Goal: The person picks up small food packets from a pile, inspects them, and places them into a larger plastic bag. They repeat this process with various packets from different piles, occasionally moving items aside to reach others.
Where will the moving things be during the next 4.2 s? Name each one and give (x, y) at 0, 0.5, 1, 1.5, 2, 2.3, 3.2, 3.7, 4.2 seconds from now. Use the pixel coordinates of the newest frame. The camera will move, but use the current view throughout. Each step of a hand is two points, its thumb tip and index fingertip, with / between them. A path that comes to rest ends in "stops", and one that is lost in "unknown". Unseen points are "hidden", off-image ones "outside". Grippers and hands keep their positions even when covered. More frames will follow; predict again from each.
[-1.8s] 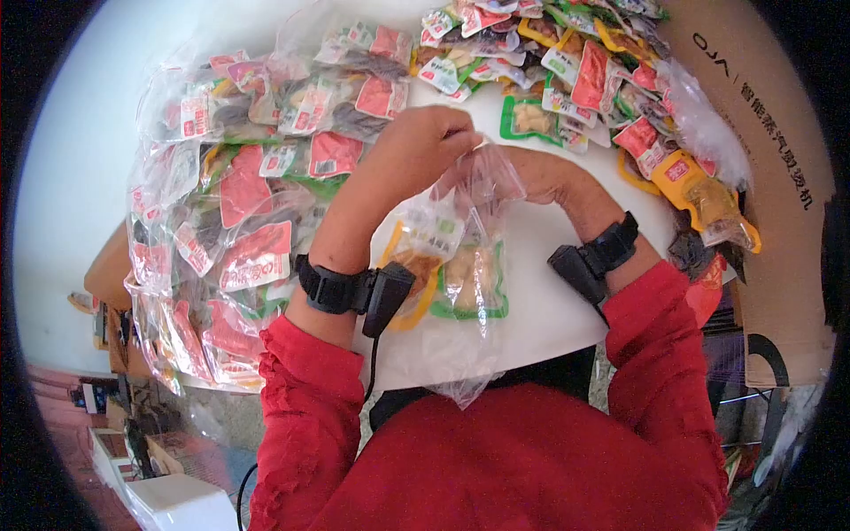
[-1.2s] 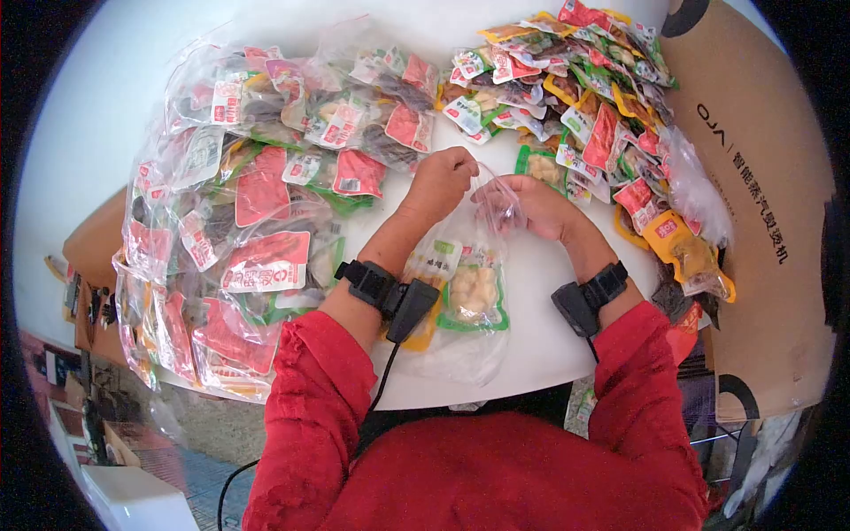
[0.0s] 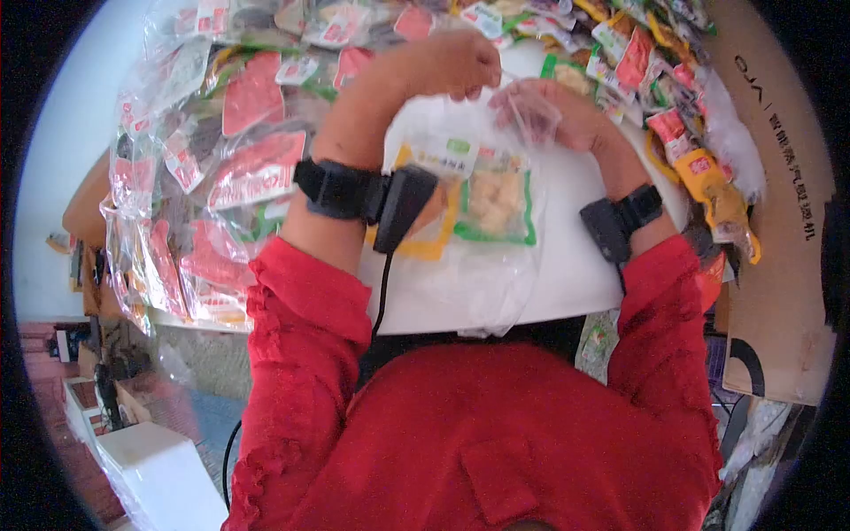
clear plastic zip bag: (471, 206) (494, 202) (497, 200) (501, 207) (499, 225) (503, 231) (507, 226) stops
green-edged chicken wing packet: (491, 16) (491, 16) (480, 15) (538, 20) (548, 100) (537, 93) (548, 105) (546, 104) (541, 101)
left hand: (498, 84)/(489, 90) (501, 57)/(516, 79) (519, 85)/(520, 95) (524, 88)/(520, 93) (545, 84)/(556, 90) (534, 72)/(541, 84) (523, 69)/(533, 76) (517, 67)/(529, 73) (516, 63)/(526, 67)
right hand: (513, 100)/(496, 106) (513, 72)/(511, 72) (495, 23)/(489, 16) (574, 13)/(572, 12) (566, 66)/(562, 71) (560, 62)/(544, 63) (558, 66)/(543, 70) (558, 63)/(550, 66) (560, 61)/(551, 68)

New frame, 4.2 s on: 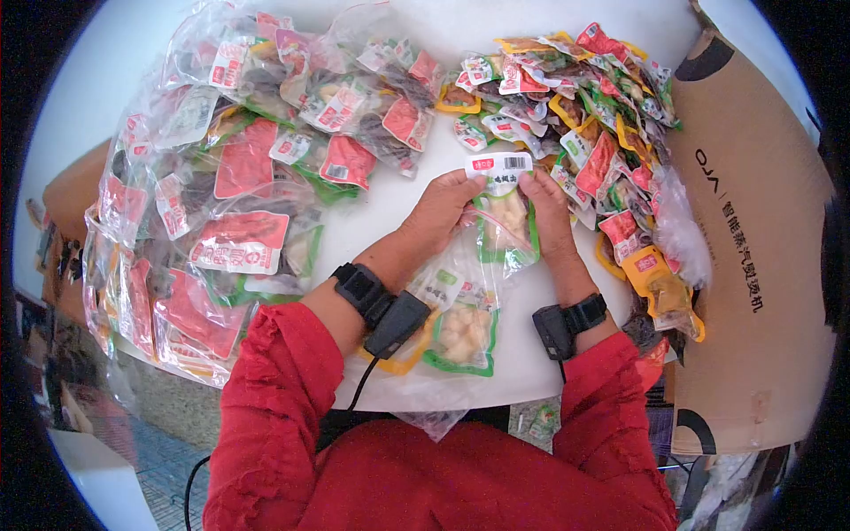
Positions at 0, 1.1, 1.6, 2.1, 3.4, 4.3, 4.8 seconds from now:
green-edged chicken wing packet: (502, 208) (519, 205) (516, 208) (532, 199) (520, 199) (535, 213) (520, 221)
left hand: (484, 176)/(493, 179) (501, 209)/(511, 203) (499, 210)/(507, 200) (512, 226)/(505, 234) (506, 219)/(509, 208) (511, 197)/(517, 217) (500, 192)/(501, 197)
right hand: (524, 175)/(516, 180) (545, 167)/(537, 167) (533, 172)/(524, 177) (554, 167)/(542, 163) (541, 172)/(530, 170) (546, 169)/(535, 163) (535, 175)/(523, 173)

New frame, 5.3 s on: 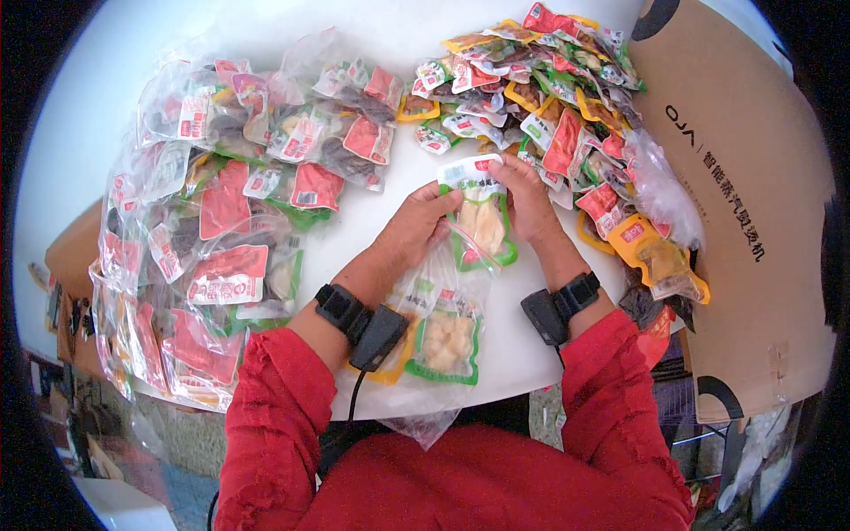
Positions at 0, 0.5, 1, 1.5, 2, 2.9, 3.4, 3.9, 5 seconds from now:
green-edged chicken wing packet: (478, 214) (478, 212) (474, 212) (487, 211) (506, 197) (496, 198) stops
left hand: (460, 192)/(466, 193) (460, 192)/(469, 189) (454, 184)/(463, 190) (458, 187)/(464, 196) (490, 230)/(496, 214) (479, 221)/(482, 218) (471, 200)/(480, 206) (477, 201)/(484, 206) (478, 209)/(485, 204)
right hand: (495, 164)/(483, 163) (502, 157)/(488, 163) (500, 159)/(487, 163) (505, 158)/(494, 161) (525, 150)/(514, 150) (508, 154)/(494, 157) (507, 155)/(494, 155) (515, 154)/(498, 153) (508, 161)/(498, 151)

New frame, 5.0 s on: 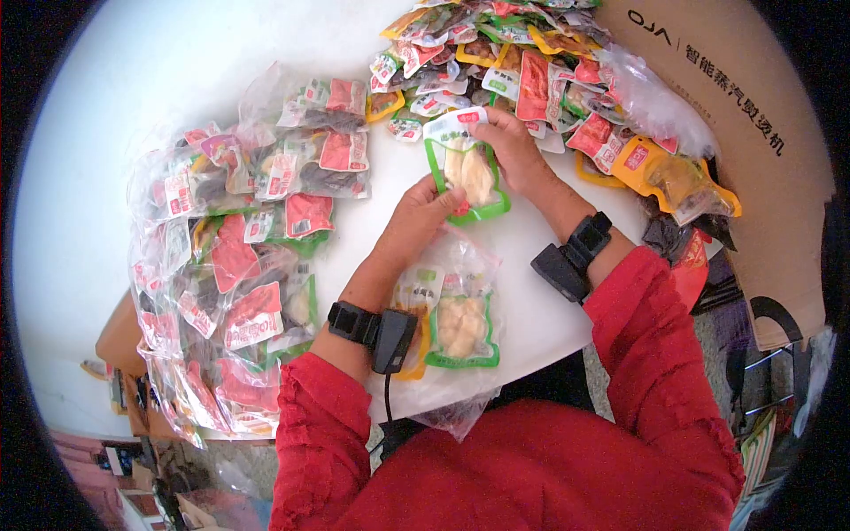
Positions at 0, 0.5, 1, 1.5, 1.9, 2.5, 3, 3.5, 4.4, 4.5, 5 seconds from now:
clear plastic zip bag: (449, 321) (436, 305) (429, 302) (423, 304) (419, 286) (435, 289) (435, 290) (441, 285) (442, 295) stops
yellow-edged food packet: (413, 323) (413, 323) (413, 323) (388, 340) (378, 329) (393, 331) stops
green-edged chicken wing packet: (466, 166) (451, 169) (420, 227) (431, 359) (422, 334) stops
left hand: (456, 185)/(464, 177) (438, 188)/(431, 189) (432, 189)/(423, 186) (424, 174)/(418, 180) (403, 163)/(402, 171) (419, 177)/(423, 181) (393, 162)/(415, 174) (392, 165)/(416, 175) (418, 180)/(428, 184) stops
right hand: (472, 126)/(461, 120) (469, 133)/(458, 118) (436, 171)/(421, 160) (435, 198)/(427, 208) (445, 164)/(431, 169) (438, 169)/(430, 174) (456, 42)/(462, 42) (468, 103)/(470, 102) (441, 234)/(435, 231) (445, 216)/(442, 216) (450, 37)/(437, 28)

